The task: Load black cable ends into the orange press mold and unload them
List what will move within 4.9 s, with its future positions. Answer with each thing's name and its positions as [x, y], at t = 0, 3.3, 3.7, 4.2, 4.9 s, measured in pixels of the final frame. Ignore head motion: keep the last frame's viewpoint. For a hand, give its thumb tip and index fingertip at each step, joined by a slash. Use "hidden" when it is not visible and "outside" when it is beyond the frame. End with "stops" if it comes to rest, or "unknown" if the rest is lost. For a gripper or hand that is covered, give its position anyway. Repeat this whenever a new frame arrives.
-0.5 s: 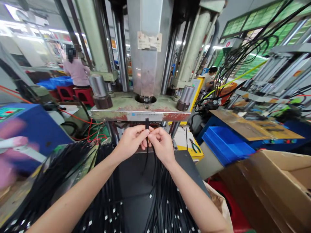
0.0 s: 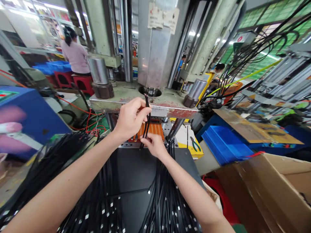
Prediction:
pair of black cables: [147, 123] hidden hidden hidden [143, 129]
pair of black cables: hidden [144, 147] [148, 148] [157, 129] [151, 122]
left hand: [151, 110]/[148, 112] [147, 129]/[143, 136] [152, 128]/[151, 131] [168, 110]/[167, 114] [150, 149]/[154, 139]
right hand: [141, 139]/[141, 140] [141, 147]/[141, 151] [149, 142]/[148, 149] [150, 148]/[152, 152] [151, 128]/[150, 129]

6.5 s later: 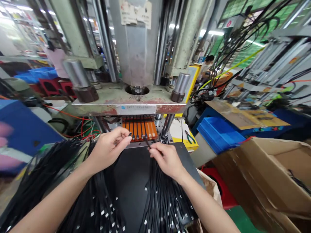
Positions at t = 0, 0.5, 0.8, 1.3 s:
pair of black cables: [148, 145] [152, 139] [157, 126] [152, 123]
left hand: [130, 138]/[128, 138] [156, 124]/[151, 131] [163, 113]/[162, 111] [150, 144]/[154, 136]
right hand: [153, 148]/[150, 152] [149, 148]/[152, 154] [153, 133]/[154, 136] [152, 125]/[150, 125]

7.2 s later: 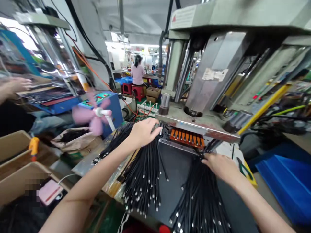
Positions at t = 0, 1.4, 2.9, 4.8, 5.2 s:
pair of black cables: hidden [179, 149] [191, 145] hidden hidden
left hand: [158, 128]/[154, 125] [183, 141]/[180, 142] [177, 127]/[175, 125] unknown
right hand: [202, 161]/[205, 160] [179, 150]/[179, 159] unknown

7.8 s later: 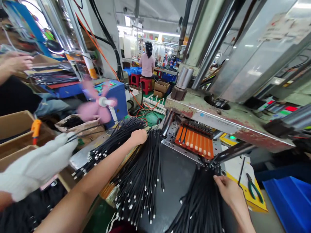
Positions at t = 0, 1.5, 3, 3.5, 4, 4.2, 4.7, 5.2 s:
pair of black cables: hidden [205, 141] [198, 141] [190, 139] stops
pair of black cables: hidden hidden hidden hidden hidden hidden [152, 146] [168, 141]
left hand: [146, 134]/[143, 134] [243, 131]/[224, 130] [201, 138]/[197, 137] [140, 138]/[136, 137] [136, 141]/[134, 139] [135, 141]/[135, 141] [156, 137]/[154, 137] [173, 145]/[167, 143]
right hand: [214, 176]/[215, 183] [190, 156]/[189, 159] [203, 143]/[204, 144] [203, 174]/[206, 180] unknown

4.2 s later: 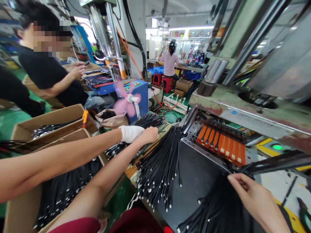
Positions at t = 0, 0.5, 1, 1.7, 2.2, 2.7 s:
pair of black cables: hidden [176, 137] [193, 135] [216, 172] [216, 173] [209, 177]
left hand: [157, 134]/[157, 134] [181, 129]/[178, 129] [199, 139]/[192, 136] [205, 174]/[204, 176] [196, 194]/[192, 198] [197, 198]/[189, 192]
right hand: [229, 178]/[229, 179] [174, 152]/[172, 150] [182, 160]/[188, 170] [214, 173]/[212, 179] [215, 170]/[214, 176] [211, 172]/[209, 167]

